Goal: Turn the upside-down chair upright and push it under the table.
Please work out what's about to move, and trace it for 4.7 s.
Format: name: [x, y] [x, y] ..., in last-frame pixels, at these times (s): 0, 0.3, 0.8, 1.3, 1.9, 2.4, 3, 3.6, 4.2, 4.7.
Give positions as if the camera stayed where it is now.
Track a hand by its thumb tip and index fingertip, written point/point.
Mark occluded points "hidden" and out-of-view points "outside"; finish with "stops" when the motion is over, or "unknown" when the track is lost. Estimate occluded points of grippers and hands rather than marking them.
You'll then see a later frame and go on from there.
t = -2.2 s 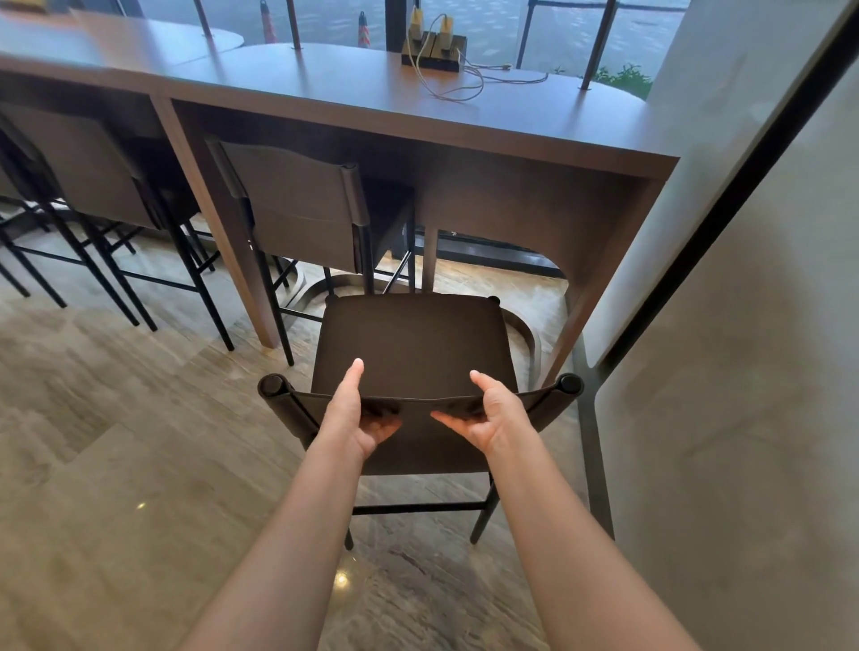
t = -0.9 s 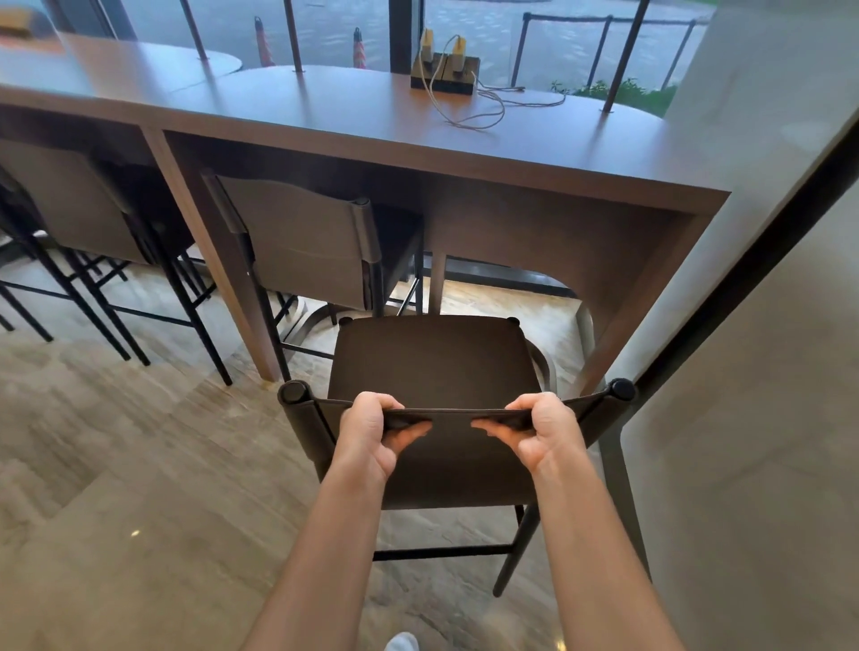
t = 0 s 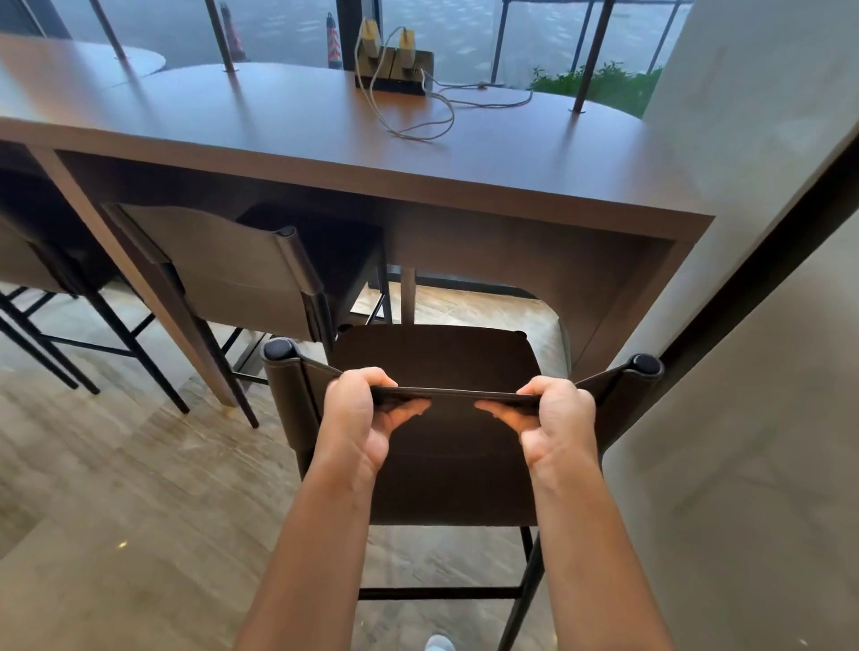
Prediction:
dark bar chair with gray-brown backrest: [446, 436] [472, 397] [475, 318] [478, 290] [474, 294] [472, 301] [449, 306] [453, 307] [460, 311] [456, 317]
left hand: [392, 387]/[391, 375] [424, 340]/[423, 329] [441, 262]/[439, 250] [448, 227]/[448, 217] [448, 234]/[447, 226] [446, 249]/[445, 240] [415, 264]/[421, 261] [417, 262]/[420, 261] [420, 271]/[421, 265] [415, 282]/[419, 275]
right hand: [512, 394]/[519, 372] [535, 351]/[541, 334] [528, 274]/[538, 262] [524, 244]/[532, 242] [522, 253]/[526, 246] [518, 270]/[528, 264] [484, 284]/[489, 279] [514, 271]/[516, 278] [522, 285]/[526, 278] [521, 289]/[521, 281]

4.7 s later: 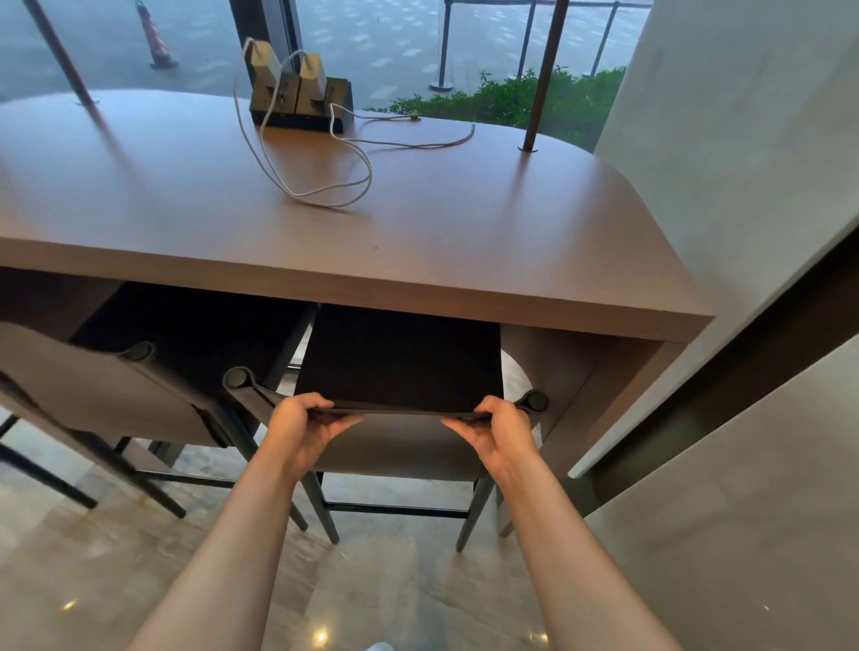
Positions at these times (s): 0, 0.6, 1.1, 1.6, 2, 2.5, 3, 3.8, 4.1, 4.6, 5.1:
dark bar chair with gray-brown backrest: [127, 376] [127, 376] [127, 376] [127, 376] [127, 376] [127, 376] [127, 376] [127, 376] [127, 376] [137, 372] [143, 384]
left hand: [329, 411]/[337, 391] [331, 395]/[339, 377] [337, 400]/[342, 382] [340, 379]/[348, 376] [329, 381]/[343, 381] [224, 433]/[249, 427] outside outside outside outside/[14, 324] outside
right hand: [470, 411]/[471, 391] [468, 398]/[470, 379] [474, 406]/[476, 387] [477, 390]/[474, 391] [478, 390]/[480, 401] [395, 418]/[383, 429] [123, 493]/[125, 501] [48, 343]/[110, 375] [76, 322]/[129, 349] [85, 349]/[124, 345] [85, 364]/[122, 359]

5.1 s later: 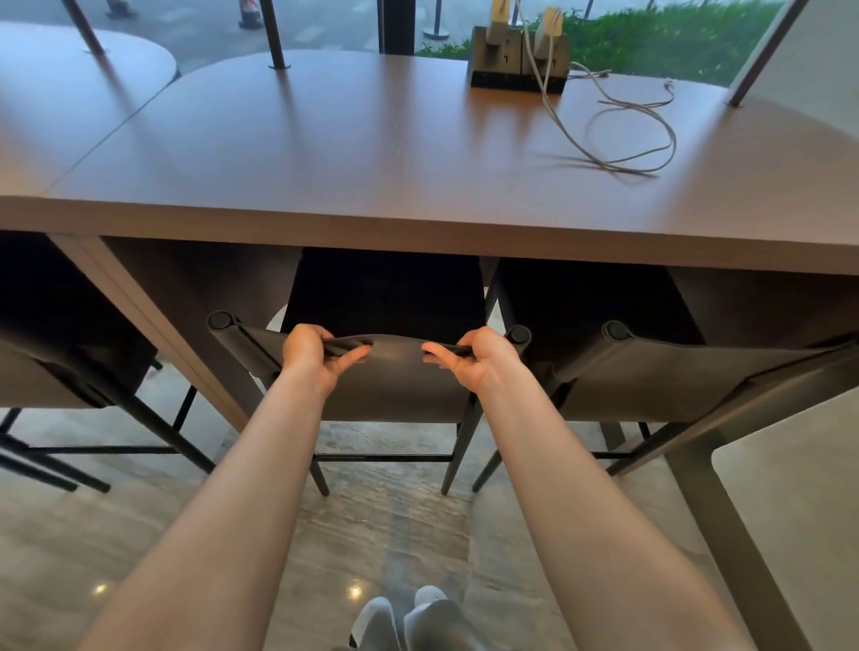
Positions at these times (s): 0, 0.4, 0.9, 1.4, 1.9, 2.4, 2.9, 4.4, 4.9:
dark bar chair with gray-brown backrest: [54, 356] [54, 356] [54, 356] [54, 356] [54, 356] [54, 356] [54, 356] outside outside
left hand: [333, 346]/[330, 328] [337, 347]/[333, 333] [330, 323]/[326, 327] [252, 390]/[269, 391] outside outside outside outside outside
right hand: [452, 343]/[454, 337] [456, 345]/[457, 339] [449, 329]/[446, 334] [386, 370]/[366, 380] [136, 514]/[118, 508] outside outside outside outside

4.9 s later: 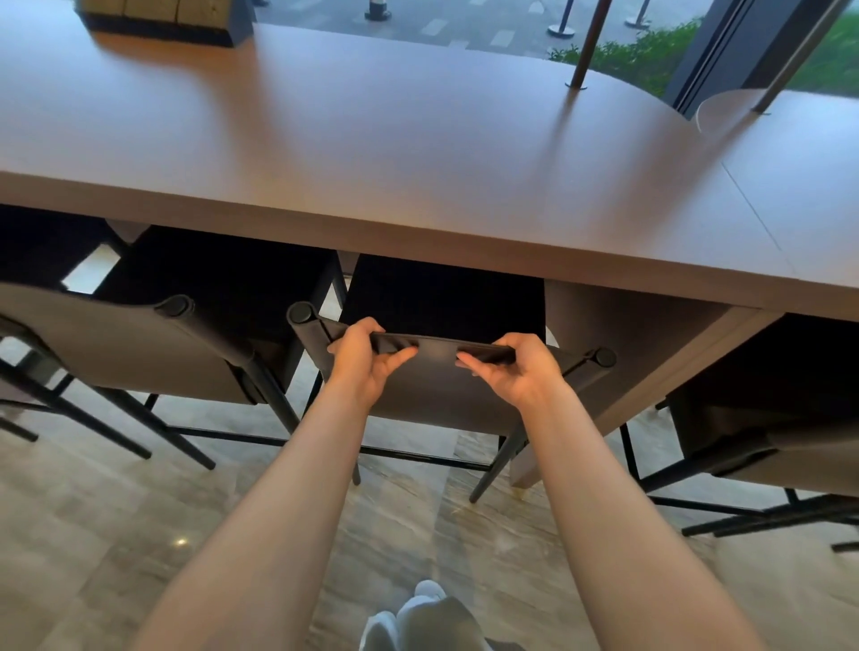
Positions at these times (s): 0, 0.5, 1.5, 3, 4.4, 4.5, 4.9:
dark bar chair with gray-brown backrest: [154, 336] [154, 336] [154, 336] [161, 333] [140, 327] [138, 326] [135, 319]
left hand: [385, 331]/[368, 324] [381, 318]/[374, 326] [47, 433]/[86, 441] [3, 278]/[22, 281] outside outside outside
right hand: [482, 348]/[483, 336] [487, 330]/[486, 345] [149, 434]/[179, 461] [68, 299]/[96, 288] [50, 296]/[75, 282] [48, 294]/[67, 280] [48, 287]/[57, 273]

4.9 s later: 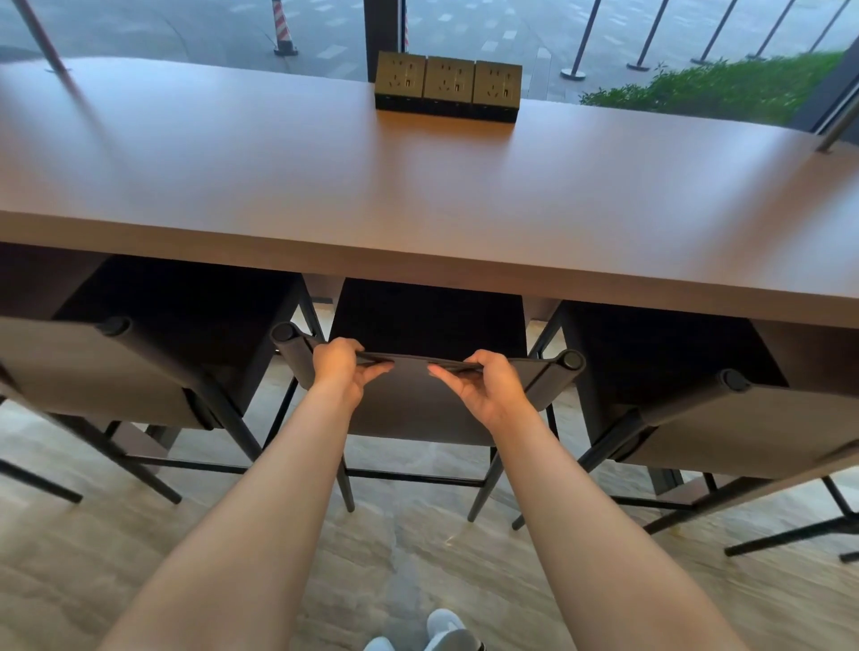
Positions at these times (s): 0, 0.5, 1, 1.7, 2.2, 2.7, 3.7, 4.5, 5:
left hand: [363, 352]/[359, 339] [363, 355]/[360, 342] [364, 359]/[358, 343] [349, 351]/[340, 357] [282, 438]/[292, 433] outside/[39, 579] outside outside outside
right hand: [455, 363]/[459, 349] [456, 368]/[462, 353] [457, 369]/[463, 354] [471, 347]/[470, 373] [453, 388]/[414, 404] [284, 459]/[241, 486] [21, 383]/[22, 411] [63, 314]/[102, 328] [76, 326]/[105, 317]

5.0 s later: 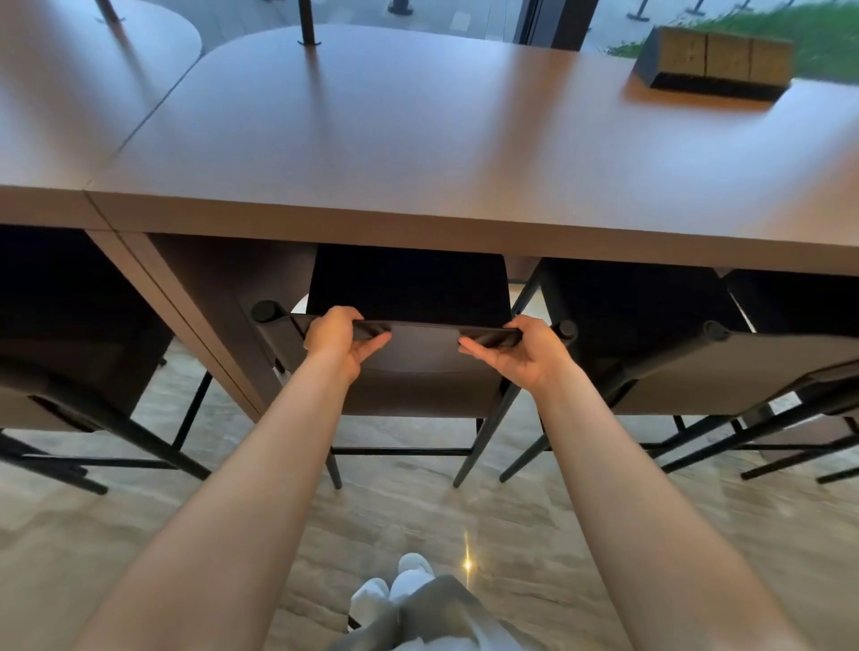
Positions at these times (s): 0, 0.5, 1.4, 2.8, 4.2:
left hand: [363, 319]/[354, 311] [361, 326]/[358, 315] [376, 320]/[378, 303] [376, 322]/[381, 306] [373, 352]/[369, 348]
right hand: [496, 330]/[492, 319] [496, 335]/[492, 321] [507, 332]/[505, 315] [510, 330]/[505, 316] [511, 340]/[483, 346]

